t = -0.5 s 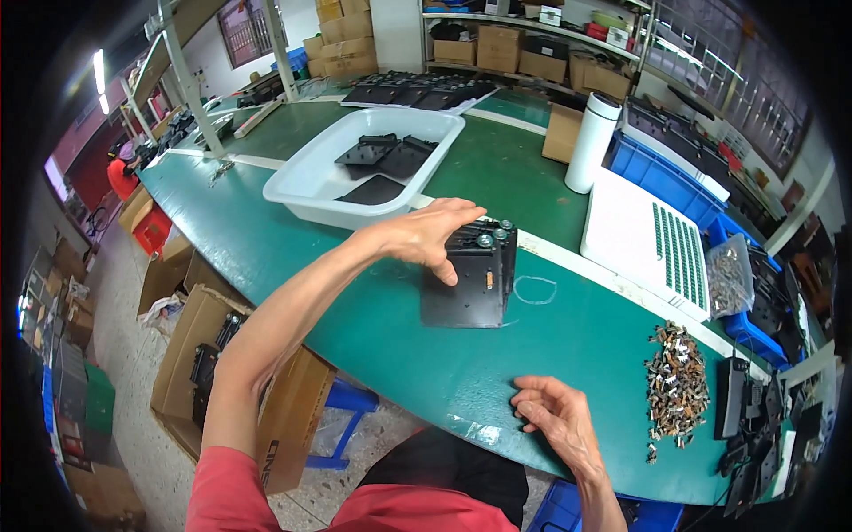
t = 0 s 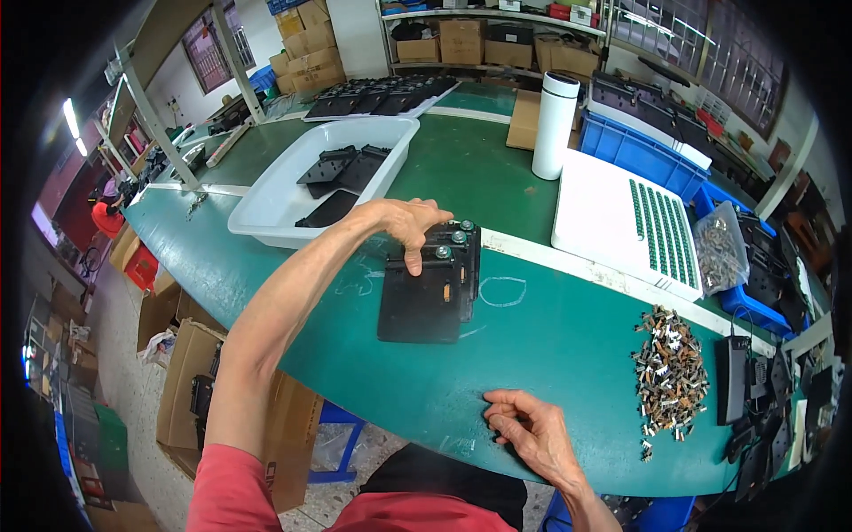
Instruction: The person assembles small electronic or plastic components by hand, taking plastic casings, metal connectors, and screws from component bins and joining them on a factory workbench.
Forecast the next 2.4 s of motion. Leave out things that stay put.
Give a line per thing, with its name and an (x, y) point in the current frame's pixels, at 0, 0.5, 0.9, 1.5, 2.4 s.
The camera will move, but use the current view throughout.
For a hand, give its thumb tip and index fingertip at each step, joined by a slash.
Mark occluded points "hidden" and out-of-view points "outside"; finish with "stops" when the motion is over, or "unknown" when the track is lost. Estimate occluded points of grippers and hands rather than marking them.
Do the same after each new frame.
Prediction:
stack of black plastic plates with metal fittings: (429, 283) (431, 283) (428, 285) (413, 287) (406, 307)
left hand: (406, 278)/(447, 222) (406, 277)/(447, 225) (410, 281)/(448, 223) (389, 278)/(424, 217) (370, 297)/(408, 218)
right hand: (495, 419)/(487, 398) (490, 420)/(484, 399) (493, 418)/(484, 396) (438, 351)/(477, 294) (418, 348)/(462, 304)

